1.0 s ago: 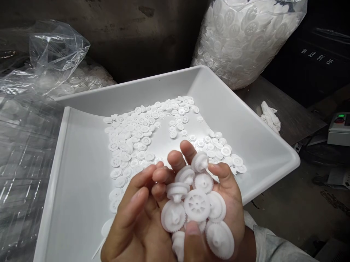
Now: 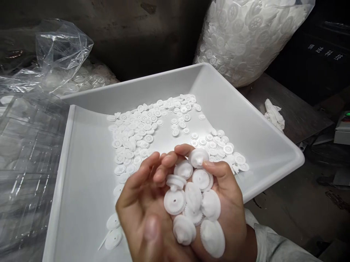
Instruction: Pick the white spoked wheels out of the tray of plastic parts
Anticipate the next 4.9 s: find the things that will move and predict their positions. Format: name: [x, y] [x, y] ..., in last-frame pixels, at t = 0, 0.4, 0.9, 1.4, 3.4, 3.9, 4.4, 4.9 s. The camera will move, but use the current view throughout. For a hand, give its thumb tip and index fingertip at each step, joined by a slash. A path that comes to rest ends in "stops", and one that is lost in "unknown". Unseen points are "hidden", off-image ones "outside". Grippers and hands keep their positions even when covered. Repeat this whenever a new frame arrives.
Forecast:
handful of white spoked wheels: [194, 202] [189, 199] [173, 211] [163, 206] hidden hidden [192, 203] [158, 210]
left hand: [146, 193]/[142, 168] [156, 190]/[155, 164] [144, 199]/[142, 191] [129, 196]/[120, 198] unknown
right hand: [208, 160]/[191, 153] [215, 144]/[205, 160] [208, 154]/[202, 171] [198, 154]/[193, 167] unknown

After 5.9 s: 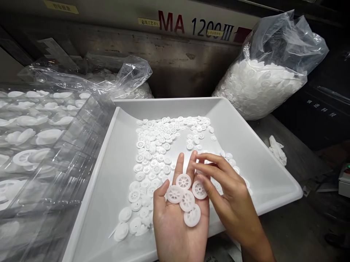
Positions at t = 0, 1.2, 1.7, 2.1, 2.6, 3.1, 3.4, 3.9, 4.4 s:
handful of white spoked wheels: [186, 196] [179, 198] [182, 189] [183, 188] [184, 195] [184, 195] [186, 196] [187, 201] [193, 193]
left hand: [173, 178]/[181, 157] [166, 182]/[171, 159] [166, 180]/[173, 156] [168, 178]/[176, 156] [174, 180]/[178, 157] [173, 179]/[180, 155] [174, 178]/[182, 155] [182, 177]/[189, 156] [184, 178]/[193, 158]
right hand: [204, 178]/[193, 168] [181, 235]/[187, 220] [201, 204]/[201, 202] [195, 216]/[192, 216] [204, 201]/[201, 189] [194, 204]/[194, 189] [203, 185]/[203, 188] [192, 190]/[193, 189] [199, 191]/[198, 180]

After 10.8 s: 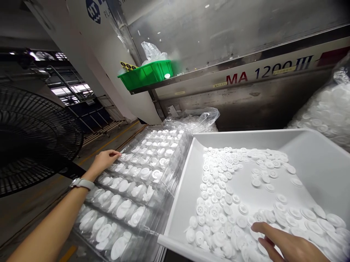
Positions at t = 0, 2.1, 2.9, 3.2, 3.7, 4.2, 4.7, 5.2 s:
handful of white spoked wheels: hidden [263, 207] [254, 222] [255, 220] [253, 215] [251, 215] [251, 212] [250, 215]
white spoked wheel: hidden hidden hidden hidden hidden hidden [290, 189] [274, 173]
left hand: [121, 149]/[120, 153] [216, 215]/[218, 201] [242, 199]/[239, 187] [243, 198]/[241, 194] [245, 197]/[248, 183] [240, 187]/[240, 172] [239, 199]/[245, 183] [239, 198]/[239, 186]

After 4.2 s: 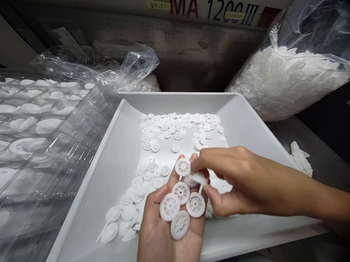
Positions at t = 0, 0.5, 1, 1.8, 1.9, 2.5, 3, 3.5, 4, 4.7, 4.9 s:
handful of white spoked wheels: [182, 200] [181, 199] [181, 200] [185, 200] [186, 200] [190, 201] [188, 202] [185, 205] stops
white spoked wheel: hidden [223, 160] [211, 143] [231, 160] [231, 161] [229, 147] [220, 168] [212, 164] [211, 165] [192, 156] [192, 163]
left hand: [171, 169]/[176, 146] [170, 185]/[178, 162] [169, 184]/[174, 164] unknown
right hand: [204, 196]/[194, 183] [199, 164]/[194, 164] [203, 150]/[191, 140] [207, 172]/[182, 142] [208, 172]/[182, 143] [213, 126]/[201, 127] [208, 164]/[198, 146] [205, 155]/[193, 138] [198, 148]/[187, 129] [191, 157]/[185, 160] [190, 161]/[181, 165]

